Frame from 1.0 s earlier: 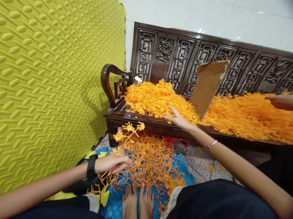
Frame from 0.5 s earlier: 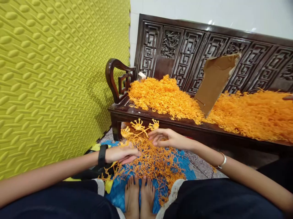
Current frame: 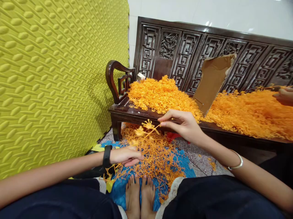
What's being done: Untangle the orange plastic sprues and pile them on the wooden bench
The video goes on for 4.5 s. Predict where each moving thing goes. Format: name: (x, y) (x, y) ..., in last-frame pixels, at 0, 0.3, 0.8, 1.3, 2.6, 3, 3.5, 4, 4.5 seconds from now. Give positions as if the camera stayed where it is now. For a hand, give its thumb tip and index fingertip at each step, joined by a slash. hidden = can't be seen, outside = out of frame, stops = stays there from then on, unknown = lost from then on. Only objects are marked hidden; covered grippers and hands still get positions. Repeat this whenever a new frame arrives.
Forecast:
orange branched plastic sprue: (141, 140) (146, 134) (137, 144) (129, 135) (141, 134) (140, 145) (139, 145) (142, 153) (139, 134)
small orange plastic flower piece: (163, 123) (182, 108) (242, 79) hidden hidden hidden hidden hidden hidden
small orange plastic flower piece: (148, 125) (156, 116) (160, 133) (141, 118) (171, 105) (169, 122) hidden hidden hidden
left hand: (145, 156)/(126, 166) (149, 146)/(128, 158) (143, 157)/(122, 166) (136, 151)/(116, 162) (147, 143)/(129, 154) (147, 157)/(131, 164) (146, 159)/(130, 167) (149, 180)/(139, 180) (149, 136)/(149, 132)
right hand: (162, 124)/(161, 124) (180, 105)/(183, 106) (221, 81)/(229, 86) (175, 87)/(171, 93) (168, 102)/(172, 104) (173, 120)/(175, 115) (167, 118)/(164, 117) (146, 142)/(145, 139) (149, 129)/(150, 130)

